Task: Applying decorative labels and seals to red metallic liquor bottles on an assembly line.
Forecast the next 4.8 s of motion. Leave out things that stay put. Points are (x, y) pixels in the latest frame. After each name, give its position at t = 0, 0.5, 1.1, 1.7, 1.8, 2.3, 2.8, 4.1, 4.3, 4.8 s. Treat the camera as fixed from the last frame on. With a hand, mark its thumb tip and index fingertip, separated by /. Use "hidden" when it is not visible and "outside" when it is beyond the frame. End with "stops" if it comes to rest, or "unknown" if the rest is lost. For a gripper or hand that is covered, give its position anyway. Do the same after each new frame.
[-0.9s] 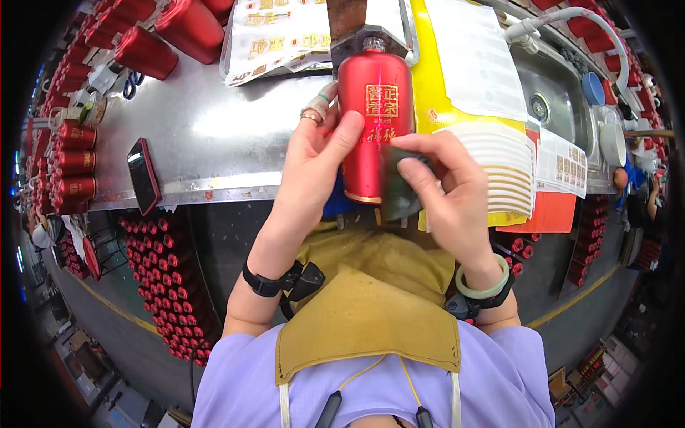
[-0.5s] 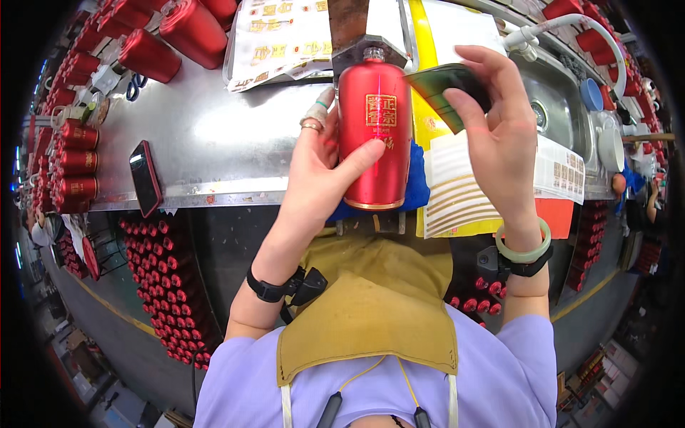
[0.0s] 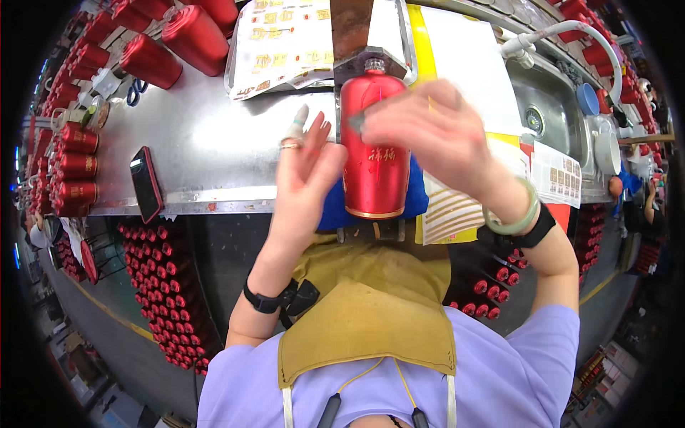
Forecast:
red bottle with gold lettering: (375, 142) (375, 142) (375, 142) (378, 146) (390, 157) (554, 319) (470, 299) hidden hidden hidden
dark green squeegee card: (362, 121) (366, 165) (376, 231) (475, 72) (440, 71) (569, 334) hidden (539, 204) (484, 178) hidden
red metallic bottle: (197, 41) (197, 41) (197, 41) (197, 41) (197, 41) hidden hidden (191, 49) (192, 88) (379, 156)
left hand: (329, 146)/(305, 109) (260, 138)/(275, 117) (268, 124)/(299, 106) (375, 130)/(365, 118) (383, 146)/(370, 124) (485, 308)/(535, 187) (472, 207)/(484, 160) (200, 36)/(163, 50) (168, 82)/(164, 71) (372, 141)/(362, 126)
right hand: (394, 141)/(380, 134) (403, 180)/(383, 174) (410, 200)/(394, 203) (416, 73)/(440, 59) (399, 80)/(412, 64) (556, 327)/(562, 315) (469, 306)/(470, 306) (532, 188)/(534, 177) (454, 169)/(458, 150) (374, 228)/(420, 131)

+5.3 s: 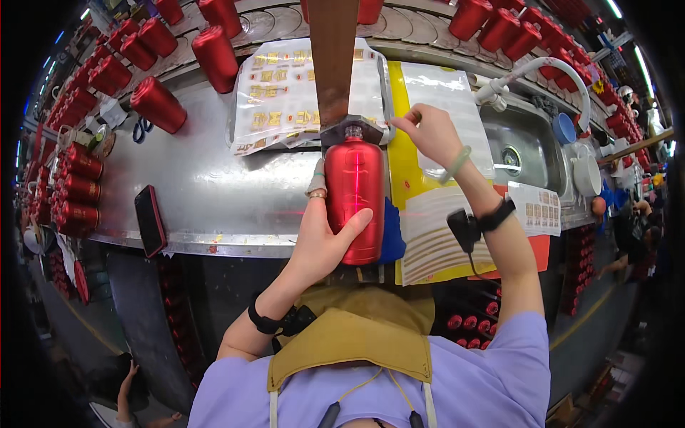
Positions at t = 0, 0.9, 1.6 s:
dark green squeegee card: hidden (456, 141) (394, 160)
gold lettering decal: hidden (399, 161) (359, 197)
right hand: (393, 120)/(407, 123) (417, 136)/(409, 129) (355, 181)/(360, 164)

